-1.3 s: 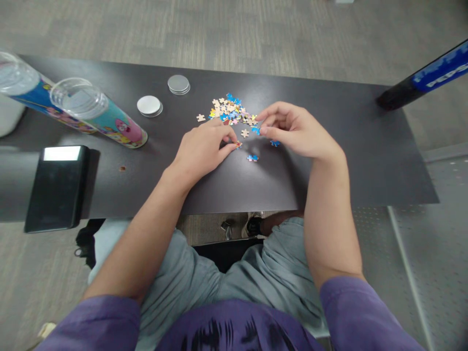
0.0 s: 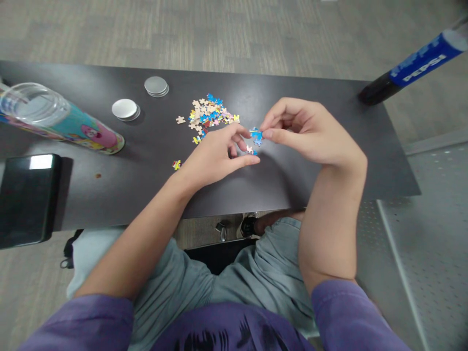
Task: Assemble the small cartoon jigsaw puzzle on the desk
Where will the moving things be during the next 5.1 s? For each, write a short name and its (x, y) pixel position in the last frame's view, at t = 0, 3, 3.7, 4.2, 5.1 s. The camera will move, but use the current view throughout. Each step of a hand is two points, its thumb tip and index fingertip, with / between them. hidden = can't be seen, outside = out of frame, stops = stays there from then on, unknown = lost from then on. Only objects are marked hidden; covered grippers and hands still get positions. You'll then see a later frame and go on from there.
blue puzzle piece: (255, 133) (253, 156) (253, 156) hidden hidden
pale yellow puzzle piece: (197, 139) (197, 139) (235, 154) (234, 153) (240, 152)
red and blue puzzle piece: hidden hidden hidden (203, 132) (203, 149)
left hand: (256, 163)/(250, 144) (188, 143)/(185, 144) (226, 151)/(219, 150) (195, 135)/(192, 131) (202, 155)/(206, 149)

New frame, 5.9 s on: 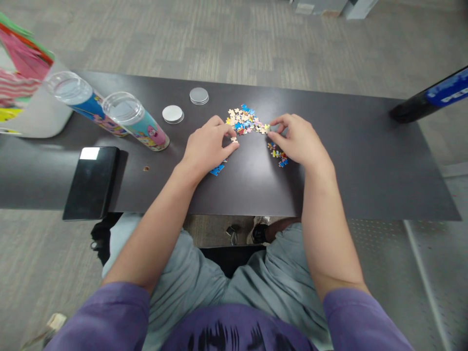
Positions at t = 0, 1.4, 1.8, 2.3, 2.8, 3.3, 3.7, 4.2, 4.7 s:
pink and white puzzle piece: (263, 129) (263, 146) (274, 146) stops
blue and cream puzzle piece: (235, 139) (256, 149) (276, 153) hidden hidden hidden hidden hidden hidden
yellow puzzle piece: (267, 128) (267, 128) (267, 128) (266, 128) (256, 150) (228, 163) stops
cream-backed puzzle piece: (218, 125) (218, 125) (218, 125) (217, 125) (217, 126) (219, 129) (217, 142) (220, 155) (218, 158)
cream-backed puzzle piece: hidden hidden hidden hidden hidden (228, 131) (228, 131) (228, 133) (236, 145)
left hand: (233, 145)/(234, 140) (253, 170)/(257, 153) (274, 180)/(276, 157) (232, 137)/(239, 121) (212, 132)/(220, 123) (216, 131)/(219, 129) (211, 146)/(219, 141) (215, 150)/(218, 143) (215, 151)/(216, 147)
right hand: (270, 136)/(268, 131) (279, 144)/(262, 145) (299, 142)/(287, 137) (271, 139)/(262, 129) (260, 148)/(250, 149) (250, 152)/(239, 146) (251, 146)/(241, 138) (234, 148)/(226, 139) (239, 147)/(234, 143)

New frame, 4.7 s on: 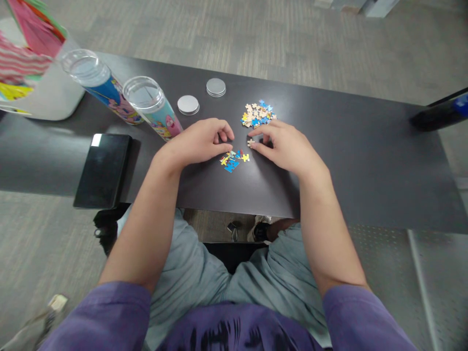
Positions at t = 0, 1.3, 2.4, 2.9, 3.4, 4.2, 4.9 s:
cream-backed puzzle piece: (250, 142) (298, 151) hidden hidden hidden hidden hidden
red puzzle piece: hidden (251, 127) (240, 154) (235, 156) (235, 156) hidden hidden
pink puzzle piece: hidden hidden (259, 134) (245, 158) stops
cream-backed puzzle piece: hidden hidden (278, 124) (278, 124) (277, 124) (279, 147) (294, 144)
blue puzzle piece: hidden hidden hidden hidden (254, 123) (256, 124) (263, 144)
left hand: (228, 147)/(230, 143) (248, 135)/(254, 129) (240, 157)/(238, 145) (237, 139)/(237, 136) (238, 140)/(239, 137) (243, 140)/(253, 126) (244, 139)/(255, 127)
right hand: (254, 145)/(248, 139) (300, 152)/(289, 149) (266, 147)/(256, 137) (260, 163)/(246, 156) (278, 144)/(271, 130) (281, 152)/(273, 149) (274, 149)/(264, 142)

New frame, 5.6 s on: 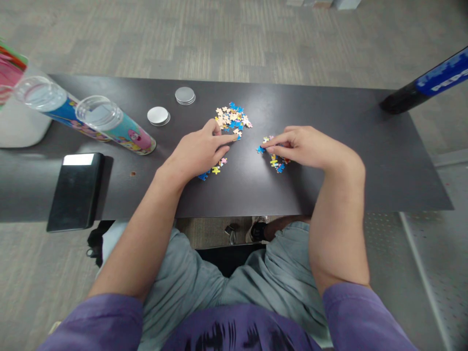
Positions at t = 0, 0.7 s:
yellow and blue puzzle piece: (238, 135) (244, 149)
left hand: (223, 148)/(234, 138) (236, 151)/(238, 149)
right hand: (268, 150)/(259, 152) (250, 150)/(240, 142)

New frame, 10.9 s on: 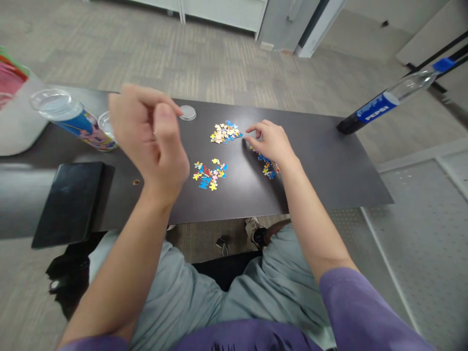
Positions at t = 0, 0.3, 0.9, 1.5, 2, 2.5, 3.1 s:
blue and yellow puzzle piece: (242, 136) (237, 136) (236, 139) (230, 159) (227, 163) stops
blue patterned puzzle piece: hidden (214, 138) (210, 139) (211, 145) (203, 160) stops
pale blue puzzle piece: hidden hidden hidden (218, 143) (218, 143) (218, 146) (223, 152)
right hand: (248, 139)/(244, 135) (242, 139)/(239, 137) (237, 144)/(238, 139) (234, 158)/(233, 155) (227, 151)/(224, 150) (221, 150)/(219, 148) (234, 153)/(228, 155)

